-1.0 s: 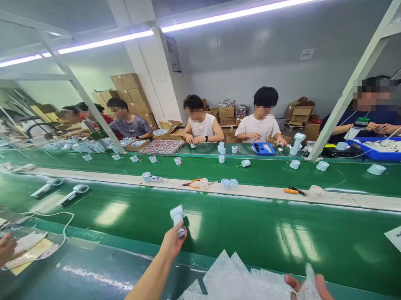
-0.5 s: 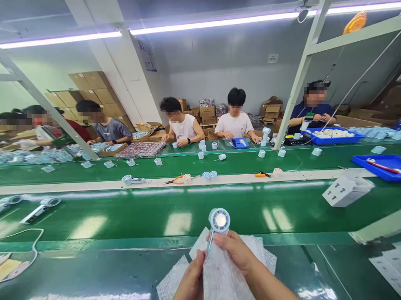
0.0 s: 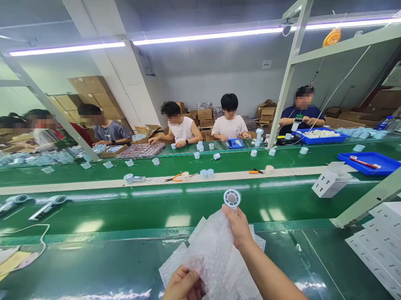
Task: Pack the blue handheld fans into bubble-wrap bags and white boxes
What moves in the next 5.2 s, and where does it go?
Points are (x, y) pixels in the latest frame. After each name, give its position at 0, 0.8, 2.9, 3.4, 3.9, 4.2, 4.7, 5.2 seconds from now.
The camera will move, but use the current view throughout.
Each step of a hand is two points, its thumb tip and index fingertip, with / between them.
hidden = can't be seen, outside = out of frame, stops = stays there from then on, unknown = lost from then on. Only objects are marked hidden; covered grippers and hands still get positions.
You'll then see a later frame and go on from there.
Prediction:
light blue handheld fan: (232, 208) (200, 295) outside (257, 291) (253, 250) (272, 253) (286, 255) (297, 256)
bubble-wrap bag: (214, 254) hidden outside (254, 285) (252, 252) (271, 250) (285, 253) (297, 256)
small white box: hidden hidden hidden outside (343, 252) (291, 250) (280, 236) (287, 249)
left hand: (201, 267)/(202, 256) (179, 249)/(184, 252) unknown
right hand: (223, 205)/(225, 206) outside/(194, 255) outside outside (370, 275)/(384, 286) (300, 265)/(299, 249) (301, 271)/(299, 240) (303, 278)/(308, 248)

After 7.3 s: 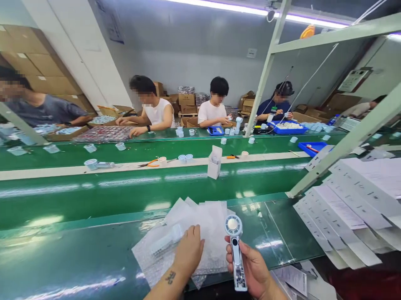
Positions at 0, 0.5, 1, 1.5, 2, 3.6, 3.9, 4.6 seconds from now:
light blue handheld fan: (236, 250) (257, 228) (264, 219) (243, 222) (239, 220) (267, 271) (285, 252) (292, 228)
bubble-wrap bag: hidden (213, 223) (222, 217) (200, 222) (209, 236) (232, 230) (257, 246) (274, 226)
small white box: hidden hidden hidden hidden hidden hidden (350, 209) (336, 207)
left hand: (198, 241)/(200, 233) (215, 240)/(215, 229) (223, 226)/(224, 233) (195, 208)/(193, 210) (205, 228)/(208, 230) (245, 244)/(246, 252) unknown
right hand: (239, 242)/(228, 240) (248, 225)/(241, 235) (255, 219)/(247, 218) (234, 221)/(231, 222) (232, 220)/(225, 217) (244, 243)/(244, 255) (265, 270)/(258, 268) (336, 218)/(337, 226)

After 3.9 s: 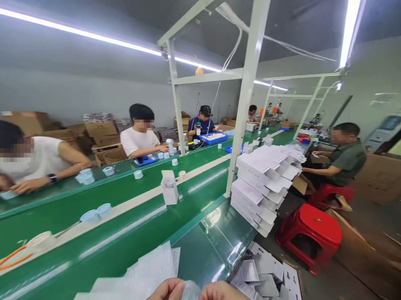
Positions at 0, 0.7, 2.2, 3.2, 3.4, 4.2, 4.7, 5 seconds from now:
light blue handheld fan: (190, 292) (189, 263) (186, 239) (165, 230) (163, 229) hidden hidden hidden
bubble-wrap bag: (190, 291) (190, 259) (185, 237) (180, 244) (163, 228) hidden hidden hidden
small white box: (247, 196) (246, 195) (195, 245) (175, 233) (152, 223) (49, 262) (27, 288) (27, 288)
right hand: outside (249, 204)/(253, 209) (191, 264)/(190, 239) (185, 256)/(187, 222) (169, 236)/(165, 213) (101, 254)/(103, 237) outside outside

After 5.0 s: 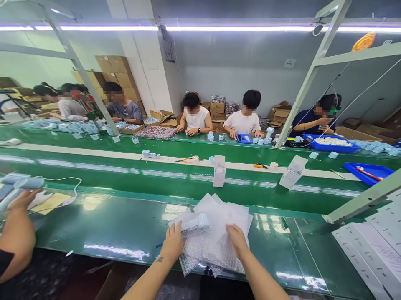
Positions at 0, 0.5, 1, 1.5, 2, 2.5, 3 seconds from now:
bubble-wrap bag: (229, 225) (235, 215) (244, 262) (183, 254) (180, 228) (178, 220) (190, 225)
bubble-wrapped blue fan: (193, 223) (195, 225) (195, 225) (195, 225) (200, 222) (201, 214) (198, 218)
left hand: (180, 241)/(182, 222) (210, 249)/(213, 245) (224, 249)/(232, 247) (182, 239)/(180, 240) (189, 230)/(193, 223) (194, 224)/(197, 214) (186, 211)/(183, 205)
right hand: (227, 225)/(227, 230) (248, 218)/(248, 219) unknown

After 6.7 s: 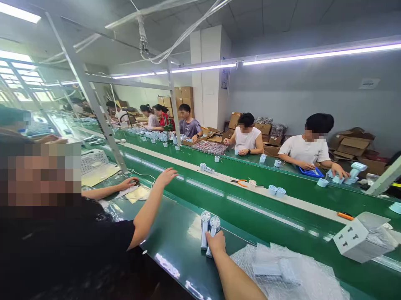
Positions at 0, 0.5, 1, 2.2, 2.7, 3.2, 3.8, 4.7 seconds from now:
light blue handheld fan: (212, 234) (227, 264) outside outside outside outside outside outside
bubble-wrap bag: hidden (191, 285) (244, 264) outside outside outside outside outside
left hand: (176, 171)/(190, 177) (188, 277)/(189, 281) outside outside unknown
right hand: (208, 232)/(214, 232) (227, 250)/(222, 253) outside/(267, 297) outside unknown

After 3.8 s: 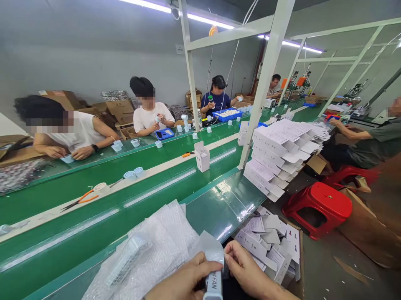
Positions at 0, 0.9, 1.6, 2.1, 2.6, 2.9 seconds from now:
light blue handheld fan: (213, 275) (213, 230) (194, 202) (182, 185) (189, 192) (201, 194)
bubble-wrap bag: (208, 253) (212, 230) (191, 202) (179, 184) (189, 192) (201, 193)
small white box: hidden (272, 136) (272, 141) (211, 199) (198, 202) (199, 203)
left hand: (206, 291)/(227, 274) (198, 220)/(198, 212) unknown
right hand: (222, 254)/(224, 258) (226, 210)/(223, 206) (279, 146)/(279, 146) (213, 208)/(210, 198) (202, 211)/(197, 203) (203, 209)/(197, 197)

